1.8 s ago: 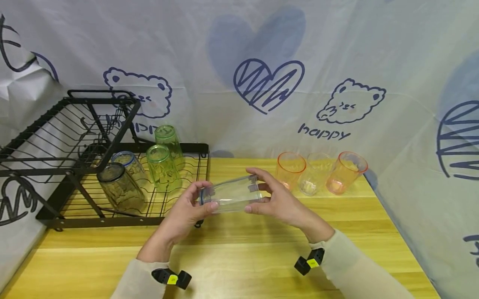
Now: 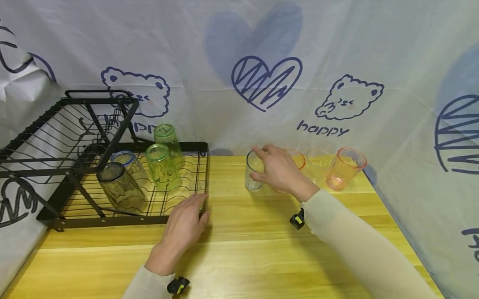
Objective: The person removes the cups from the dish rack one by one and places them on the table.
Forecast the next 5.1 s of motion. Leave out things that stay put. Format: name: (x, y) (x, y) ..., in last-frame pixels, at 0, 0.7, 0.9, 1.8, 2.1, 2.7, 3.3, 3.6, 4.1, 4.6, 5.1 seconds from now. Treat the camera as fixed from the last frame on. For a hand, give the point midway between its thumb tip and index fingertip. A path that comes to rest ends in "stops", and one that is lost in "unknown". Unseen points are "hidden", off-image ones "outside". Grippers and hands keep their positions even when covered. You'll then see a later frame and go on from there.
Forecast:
green translucent cup: (162, 167) (162, 167) (162, 167) (162, 167) (162, 167) (162, 167) (164, 170) (165, 170) (165, 169) (167, 167) (174, 165)

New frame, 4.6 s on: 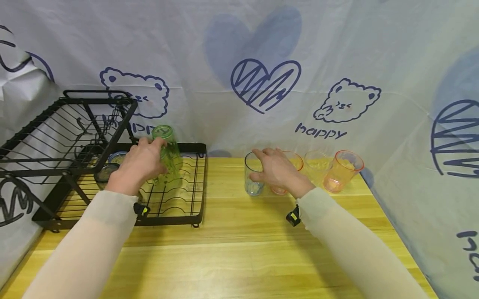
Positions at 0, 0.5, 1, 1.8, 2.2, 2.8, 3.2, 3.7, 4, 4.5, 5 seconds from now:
green translucent cup: (165, 169) (172, 166) (181, 174) (215, 197) (225, 206) (232, 209) (235, 209) (255, 210) (273, 207) (306, 205) (345, 203)
left hand: (170, 155) (170, 155) (176, 166) (202, 193) (212, 202) (219, 209) (220, 209) (206, 198) (202, 199) stops

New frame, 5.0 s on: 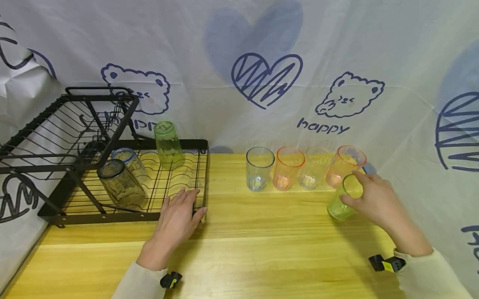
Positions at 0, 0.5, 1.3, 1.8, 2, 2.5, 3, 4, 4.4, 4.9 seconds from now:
green translucent cup: (347, 198) (361, 197) (362, 199) (361, 202) (361, 202) (364, 197) (361, 197) (367, 195) stops
right hand: (339, 181) (354, 182) (360, 184) stops

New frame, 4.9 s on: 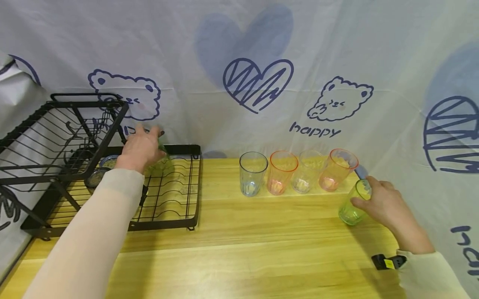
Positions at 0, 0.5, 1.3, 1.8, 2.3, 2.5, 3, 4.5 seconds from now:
green translucent cup: (356, 203) (357, 204) (359, 208) (361, 208) (370, 214) stops
green translucent cup: (160, 158) (161, 159) (171, 169) (178, 181) (190, 188) (198, 194) (214, 206) (233, 215)
left hand: (166, 143) (163, 149) (168, 159) (174, 172) (180, 180) (186, 187) (199, 200) (216, 212)
right hand: (354, 186) (354, 187) (352, 183) (350, 182) (334, 179) (323, 178) (274, 187) (246, 204)

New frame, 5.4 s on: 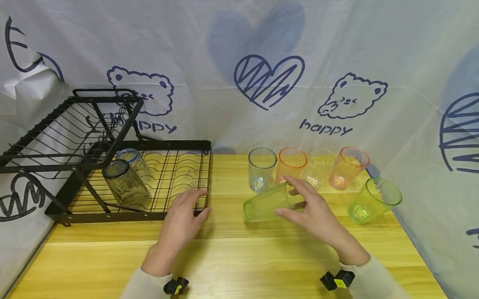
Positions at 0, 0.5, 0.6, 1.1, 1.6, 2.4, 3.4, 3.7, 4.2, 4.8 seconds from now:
green translucent cup: (269, 203) (304, 199) (313, 197) (328, 199) stops
right hand: (275, 190) (300, 185) (308, 183) (318, 184) (319, 184) stops

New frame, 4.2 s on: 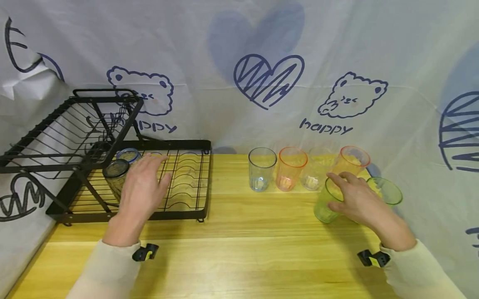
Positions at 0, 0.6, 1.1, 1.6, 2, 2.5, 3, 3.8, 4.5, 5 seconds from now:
dark smoky translucent cup: (117, 177) (129, 187) (134, 185) (148, 179) (159, 179) (175, 178) (209, 193) (234, 208) (237, 209) (239, 207)
left hand: (171, 165) (143, 162) (137, 167) (148, 167) (156, 168) (168, 171) (196, 190) (221, 207) (224, 208) (220, 203)
right hand: (321, 186) (321, 186) (321, 186) (321, 186) (320, 186) (313, 177) (285, 184) (253, 198) stops

